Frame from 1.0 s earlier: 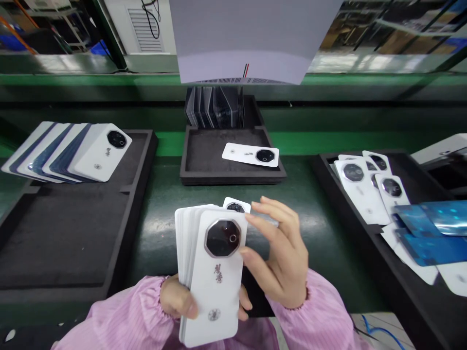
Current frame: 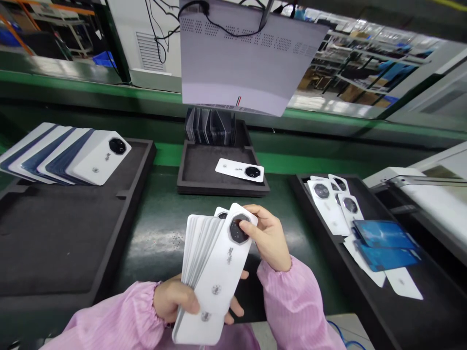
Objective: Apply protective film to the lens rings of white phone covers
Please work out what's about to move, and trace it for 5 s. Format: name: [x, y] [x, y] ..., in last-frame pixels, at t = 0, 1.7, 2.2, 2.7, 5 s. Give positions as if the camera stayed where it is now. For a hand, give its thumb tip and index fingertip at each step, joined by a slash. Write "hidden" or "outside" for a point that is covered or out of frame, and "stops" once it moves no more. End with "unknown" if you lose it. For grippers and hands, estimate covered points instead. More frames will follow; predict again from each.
right hand: [238, 223]/[240, 210] [236, 266]/[223, 266] [233, 272]/[227, 284] [226, 265]/[230, 242] [229, 280]/[223, 283]

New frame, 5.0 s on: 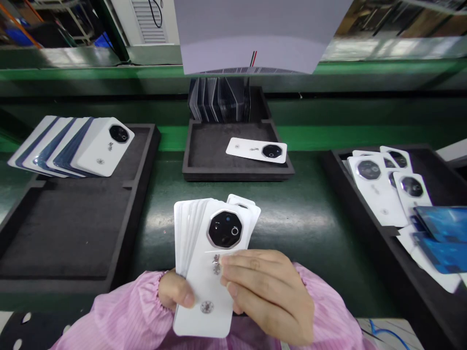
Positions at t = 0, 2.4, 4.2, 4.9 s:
right hand: [236, 290]/[230, 292] [237, 278]/[223, 271] [238, 288]/[227, 281] [245, 283]/[230, 280]

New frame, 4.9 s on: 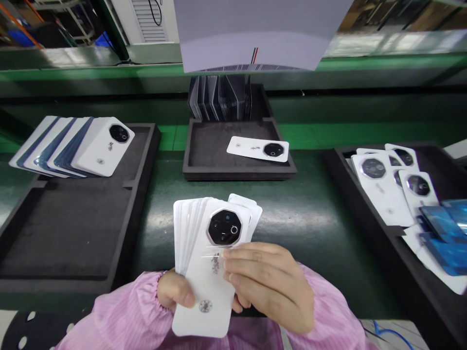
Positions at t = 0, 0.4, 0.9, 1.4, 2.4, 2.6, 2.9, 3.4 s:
stack of white phone covers: hidden [204, 265] [210, 277] [198, 269] [203, 265] [204, 264] [205, 263] [210, 271]
white phone cover: hidden [211, 267] [250, 238] [240, 239] [244, 238] [244, 238] [244, 238] hidden
white phone cover: hidden hidden hidden [205, 274] [213, 267] [215, 266] [215, 265] [225, 275]
right hand: [246, 285]/[230, 282] [243, 272]/[229, 265] [292, 198]/[288, 194] [241, 210]/[240, 205] [240, 278]/[234, 290] [244, 285]/[237, 297] [248, 283]/[236, 292] [237, 235]/[242, 210]

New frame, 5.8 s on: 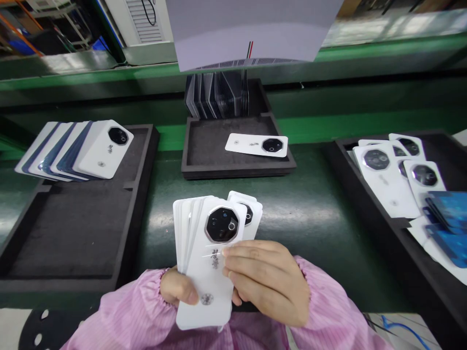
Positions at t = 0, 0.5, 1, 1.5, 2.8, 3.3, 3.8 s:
stack of white phone covers: [204, 261] [207, 262] [207, 273] [203, 266] [206, 264] stops
white phone cover: [212, 262] [216, 264] [325, 197] [244, 234] stops
white phone cover: hidden hidden [213, 276] [210, 266] stops
left hand: [195, 308]/[237, 294] [200, 314]/[248, 291] [192, 325]/[258, 277] [195, 313]/[249, 262] [194, 311]/[238, 276] unknown
right hand: [237, 280]/[229, 280] [241, 250]/[235, 240] [383, 190]/[345, 185] [261, 202]/[255, 195] [236, 287]/[235, 291] [240, 287]/[233, 287] [249, 275]/[232, 268]

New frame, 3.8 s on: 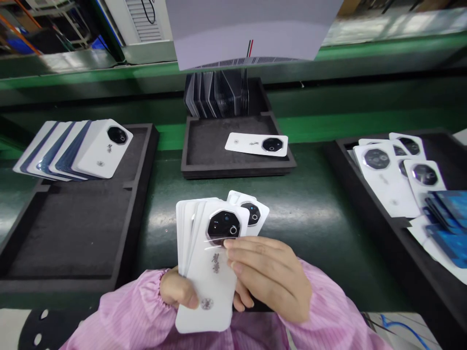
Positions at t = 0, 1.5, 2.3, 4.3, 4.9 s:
stack of white phone covers: [207, 263] [200, 273] [211, 272] [207, 267] [204, 277]
white phone cover: [214, 266] [250, 230] hidden hidden hidden
white phone cover: hidden [207, 269] [223, 269] [216, 262] [337, 200]
left hand: [197, 307]/[238, 277] [185, 328]/[252, 294] [205, 332]/[256, 287] [201, 319]/[248, 296] [187, 332]/[256, 303]
right hand: [250, 276]/[231, 268] [258, 199]/[258, 197] [250, 223]/[249, 209] [247, 275]/[238, 271] [380, 184]/[365, 196]

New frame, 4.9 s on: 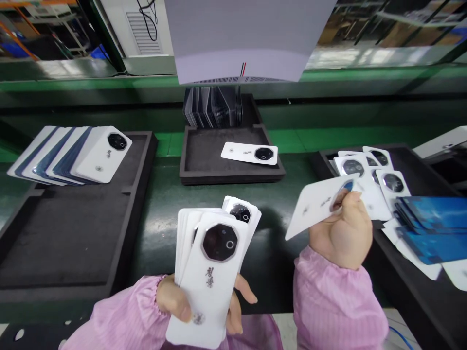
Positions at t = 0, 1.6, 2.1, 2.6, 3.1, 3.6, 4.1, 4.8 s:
stack of white phone covers: [204, 276] hidden hidden [206, 266] [208, 267] [205, 272] [195, 273] [207, 271]
white phone cover: [321, 204] [238, 234] [238, 234] [238, 234] hidden hidden hidden hidden
white phone cover: [209, 278] hidden hidden [213, 267] [214, 267] [292, 203] [252, 239] [246, 238]
white phone cover: hidden hidden hidden hidden hidden [220, 254] [208, 252] [217, 267]
right hand: [355, 190]/[343, 200] [237, 287]/[229, 289] [235, 285]/[229, 290] [237, 270]/[226, 260] [236, 251]/[228, 245] [324, 191]/[324, 188] [260, 203]/[260, 200] [245, 229]/[239, 216]

